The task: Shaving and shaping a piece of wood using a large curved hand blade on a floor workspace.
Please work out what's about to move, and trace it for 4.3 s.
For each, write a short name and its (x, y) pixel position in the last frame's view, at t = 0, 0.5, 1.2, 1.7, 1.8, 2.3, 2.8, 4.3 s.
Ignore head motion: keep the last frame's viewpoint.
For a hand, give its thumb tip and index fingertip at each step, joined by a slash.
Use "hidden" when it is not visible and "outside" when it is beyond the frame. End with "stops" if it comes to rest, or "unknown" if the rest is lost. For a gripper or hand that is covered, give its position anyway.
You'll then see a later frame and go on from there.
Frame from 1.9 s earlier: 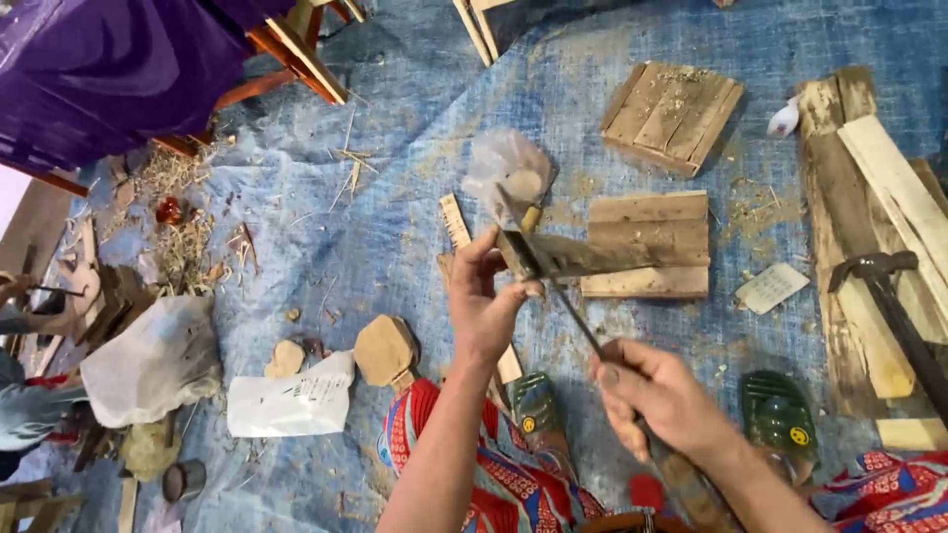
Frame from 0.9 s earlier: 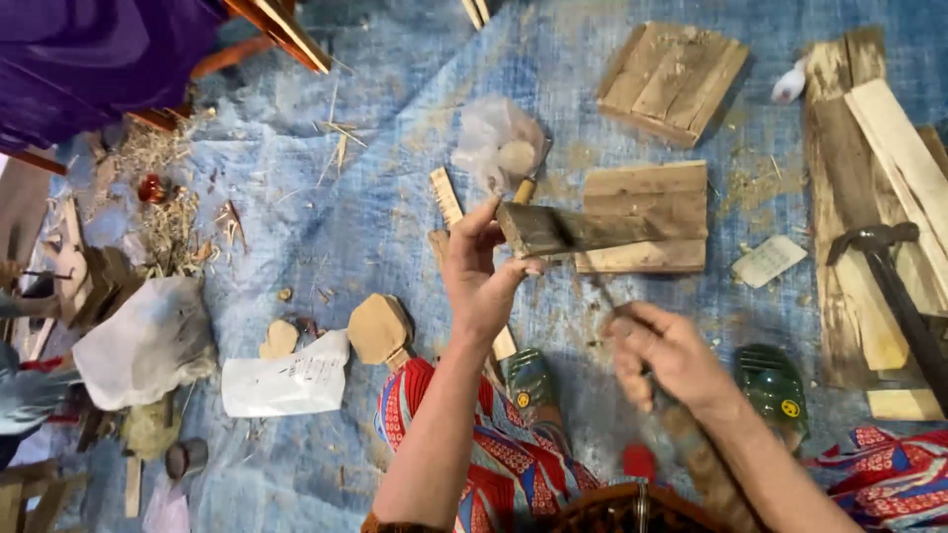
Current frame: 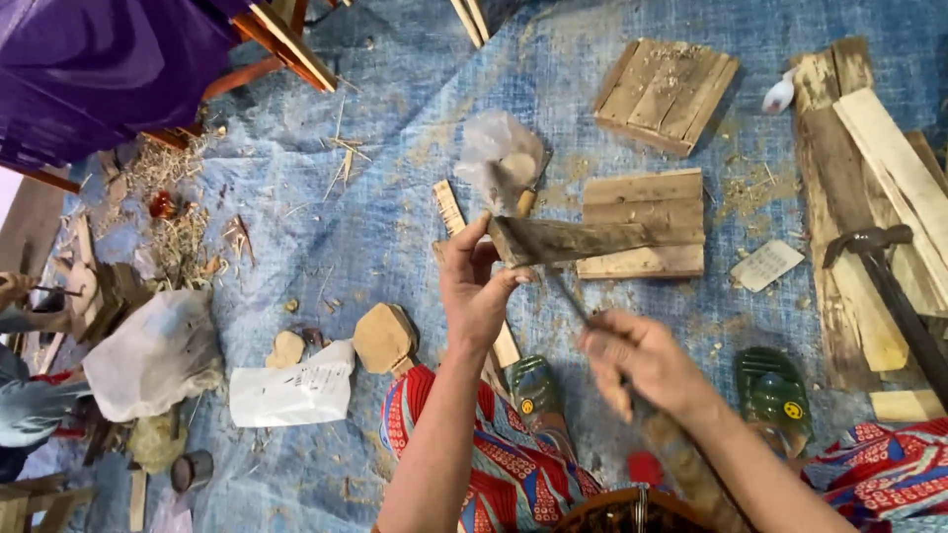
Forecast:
tapered weathered wood piece: (563, 241) (569, 239) (578, 228) (597, 256) (596, 264) (597, 283) (607, 262) (650, 320)
large curved hand blade: (578, 314) (615, 295) (631, 288) (731, 254) (780, 269) (732, 346) (810, 489) (680, 340)
left hand: (532, 273)/(484, 216) (545, 276)/(491, 210) (552, 276)/(508, 211) (611, 304)/(569, 233) (615, 311)/(572, 236) (618, 312)/(587, 238) (635, 260)/(592, 180) (651, 351)/(645, 286)
right hand: (592, 333)/(585, 342) (630, 318)/(622, 332) (637, 303)/(625, 310) (763, 347)/(710, 340) (816, 408)/(751, 393) (787, 410)/(688, 335) outside/(772, 529) (673, 431)/(671, 319)

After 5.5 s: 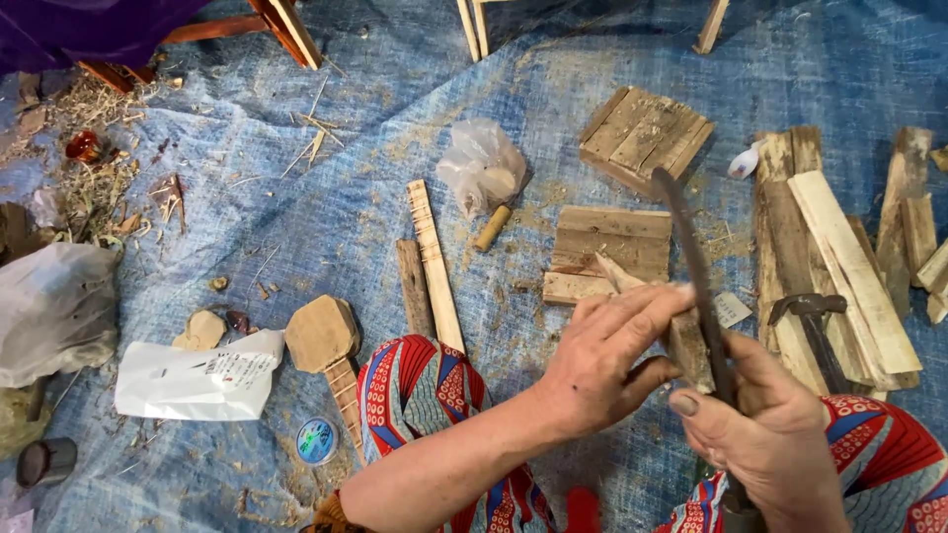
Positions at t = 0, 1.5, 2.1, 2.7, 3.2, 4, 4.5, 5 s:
tapered weathered wood piece: (670, 326) (632, 266) (632, 256) (638, 262) (637, 264) (644, 271) stops
large curved hand blade: (707, 314) (660, 326) (613, 338) (592, 326) (590, 332) (608, 338) (629, 331) (621, 334)
left hand: (681, 371)/(686, 293) (618, 336)/(577, 260) (597, 327)/(562, 261) (609, 344)/(577, 272) (615, 341)/(578, 275) (632, 345)/(600, 282) stops
right hand: (685, 410)/(689, 335) (657, 379)/(661, 356) (634, 387)/(630, 386) (612, 377)/(606, 377) (609, 382)/(607, 401) (630, 388)/(628, 388) (635, 374)/(631, 380) (634, 388)/(628, 391)

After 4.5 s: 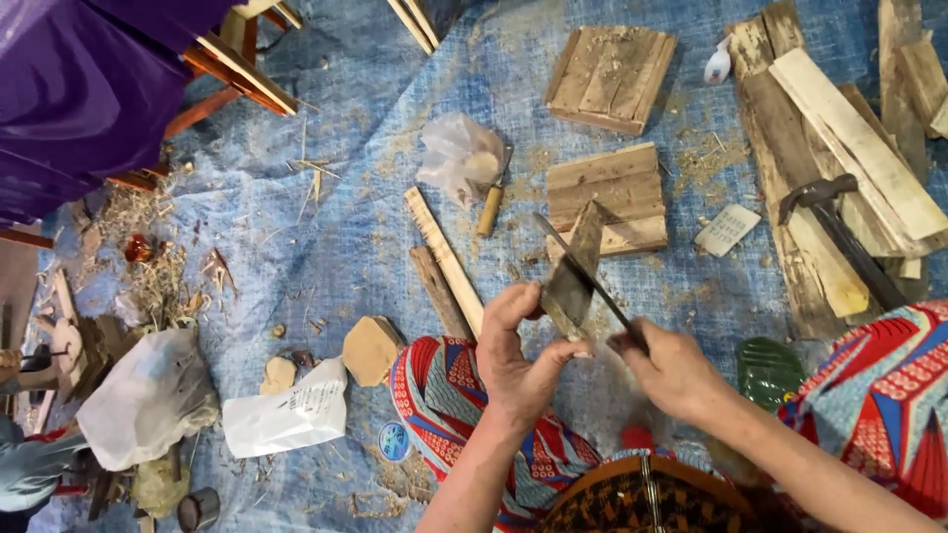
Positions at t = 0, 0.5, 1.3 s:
large curved hand blade: (607, 303) (590, 315) (583, 321)
right hand: (621, 348)/(621, 352) (612, 369)/(609, 371) (603, 379)/(609, 387)

